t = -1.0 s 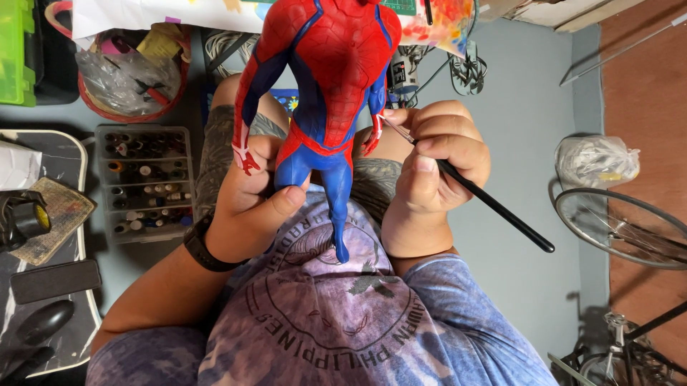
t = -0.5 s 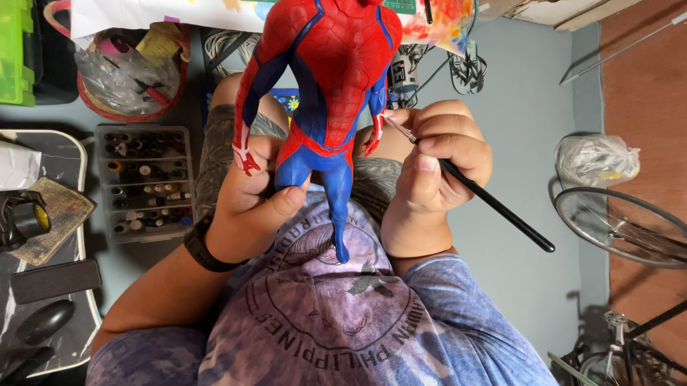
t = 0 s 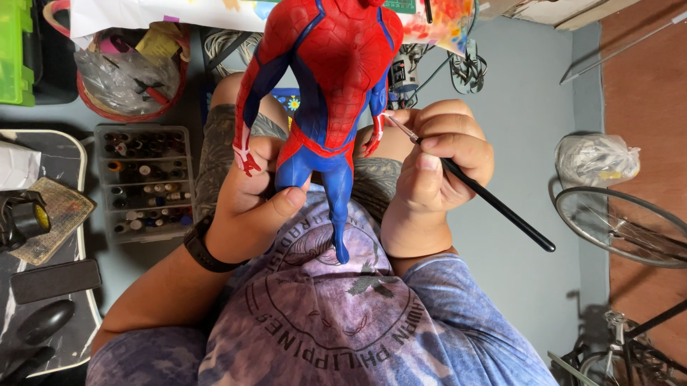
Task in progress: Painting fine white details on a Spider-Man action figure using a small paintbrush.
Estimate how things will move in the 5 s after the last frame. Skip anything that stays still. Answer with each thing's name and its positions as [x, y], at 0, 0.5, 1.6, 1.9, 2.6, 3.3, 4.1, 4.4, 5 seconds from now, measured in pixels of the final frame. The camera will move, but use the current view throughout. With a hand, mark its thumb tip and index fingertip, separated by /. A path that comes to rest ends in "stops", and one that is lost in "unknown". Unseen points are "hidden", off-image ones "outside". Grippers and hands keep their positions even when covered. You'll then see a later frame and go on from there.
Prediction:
red and blue Spider-Man figure: [326, 107] [316, 103] [237, 28] [198, 49] [110, 48] [140, 27] [172, 39] [171, 42] [172, 45]
black-handled fine paintbrush: [473, 187] [488, 170] [489, 112] [442, 50] outside outside outside outside outside
left hand: [301, 187]/[299, 167] [300, 174]/[296, 156] [243, 104]/[240, 76] [212, 115]/[209, 82] [152, 115]/[159, 95] [174, 108]/[193, 120] [194, 120]/[185, 92] stops
right hand: [425, 155]/[426, 149] [443, 140]/[443, 135] [466, 80]/[467, 75] [415, 16]/[410, 8] outside outside outside outside outside

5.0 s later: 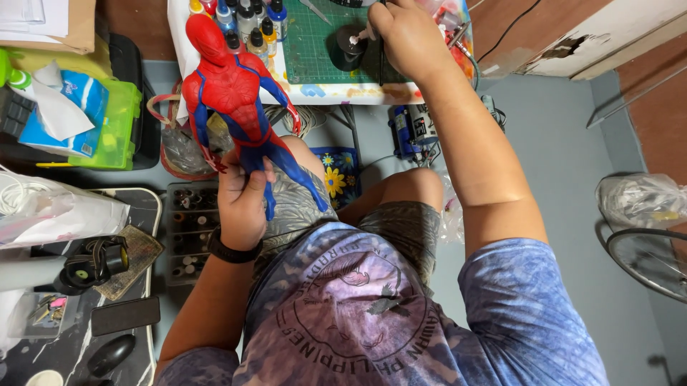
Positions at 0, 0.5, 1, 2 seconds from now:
red and blue Spider-Man figure: [245, 119] [246, 119] [245, 120] [272, 111]
black-handled fine paintbrush: [382, 56] [382, 55] [394, 24] [409, 36]
small white paint dropper bottle: [369, 31] [369, 29] [384, 15] [375, 19]
left hand: [256, 171]/[250, 151] [258, 172]/[249, 148] [257, 170]/[253, 146] [281, 163]/[280, 147]
right hand: [386, 34]/[382, 22] [391, 35]/[382, 24] [379, 20]/outside [386, 36]/[386, 30]

